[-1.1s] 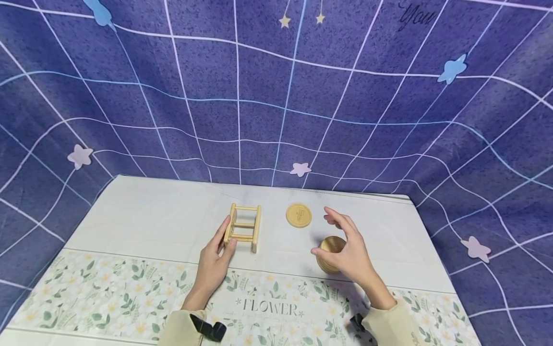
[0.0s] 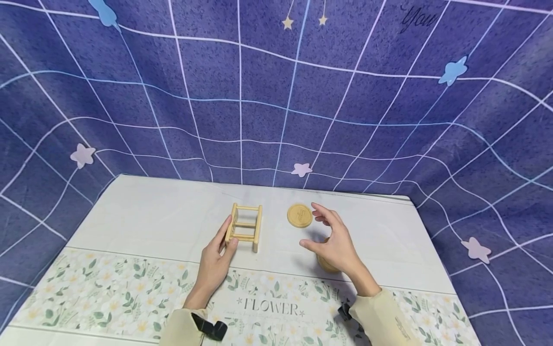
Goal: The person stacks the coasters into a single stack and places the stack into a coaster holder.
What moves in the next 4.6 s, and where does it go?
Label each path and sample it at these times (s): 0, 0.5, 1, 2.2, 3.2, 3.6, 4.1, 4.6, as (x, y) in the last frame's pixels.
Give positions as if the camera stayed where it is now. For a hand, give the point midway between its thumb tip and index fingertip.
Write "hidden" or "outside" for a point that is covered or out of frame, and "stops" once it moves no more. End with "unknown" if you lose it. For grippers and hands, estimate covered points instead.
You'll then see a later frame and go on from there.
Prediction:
right hand: (301, 222) (300, 219) (299, 215) (296, 211) stops

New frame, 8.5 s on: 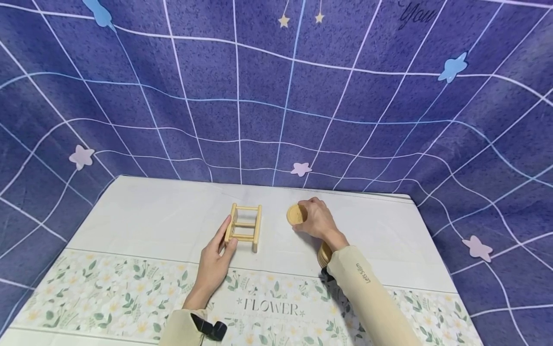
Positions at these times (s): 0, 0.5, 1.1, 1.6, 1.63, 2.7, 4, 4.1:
round wooden coaster: (296, 214) (294, 212) (292, 210) (291, 210) (291, 210) (301, 219) (315, 230) (315, 231)
right hand: (290, 216) (288, 213) (286, 211) (285, 211) (285, 211) (294, 220) (307, 230) (308, 230)

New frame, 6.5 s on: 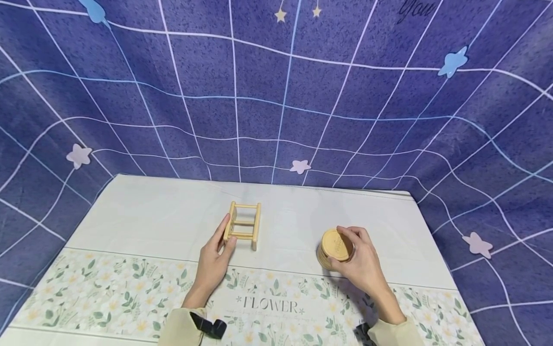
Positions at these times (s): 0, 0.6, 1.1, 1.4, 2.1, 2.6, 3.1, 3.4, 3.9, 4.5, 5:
right hand: (328, 244) (329, 246) (328, 245) (328, 245) (328, 246) (332, 256) stops

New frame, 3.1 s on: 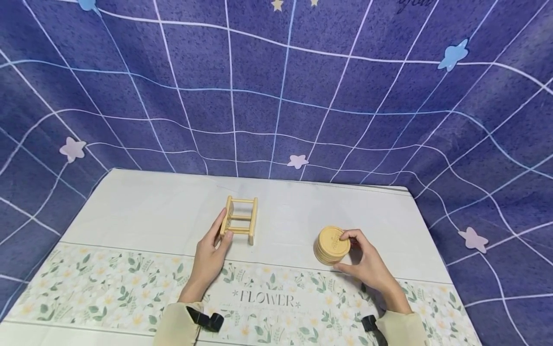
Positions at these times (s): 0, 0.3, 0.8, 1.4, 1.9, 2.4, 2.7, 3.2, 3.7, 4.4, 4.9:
left hand: (223, 220) (223, 220) (220, 219) (251, 228) (288, 235) (309, 239) (316, 247) (321, 249) (320, 250) (321, 251) (320, 241)

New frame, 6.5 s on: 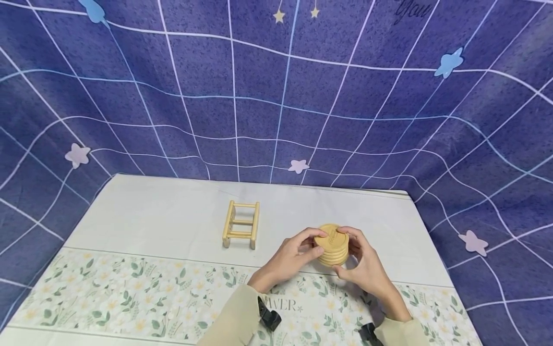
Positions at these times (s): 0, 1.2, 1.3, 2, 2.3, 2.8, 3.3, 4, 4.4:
round wooden coaster: (331, 237) (314, 222) (314, 221) (307, 217) (307, 218) (307, 221) (303, 222) (290, 219) (280, 216)
stack of wooden coasters: (332, 246) (319, 230) (320, 229) (316, 227) (316, 228) (316, 230) (313, 231) (302, 227) (291, 223)
left hand: (319, 241) (301, 228) (300, 227) (293, 224) (294, 226) (293, 229) (291, 231) (281, 229) (270, 225)
right hand: (330, 248) (326, 233) (325, 232) (320, 230) (318, 232) (317, 234) (315, 233) (303, 229) (293, 224)

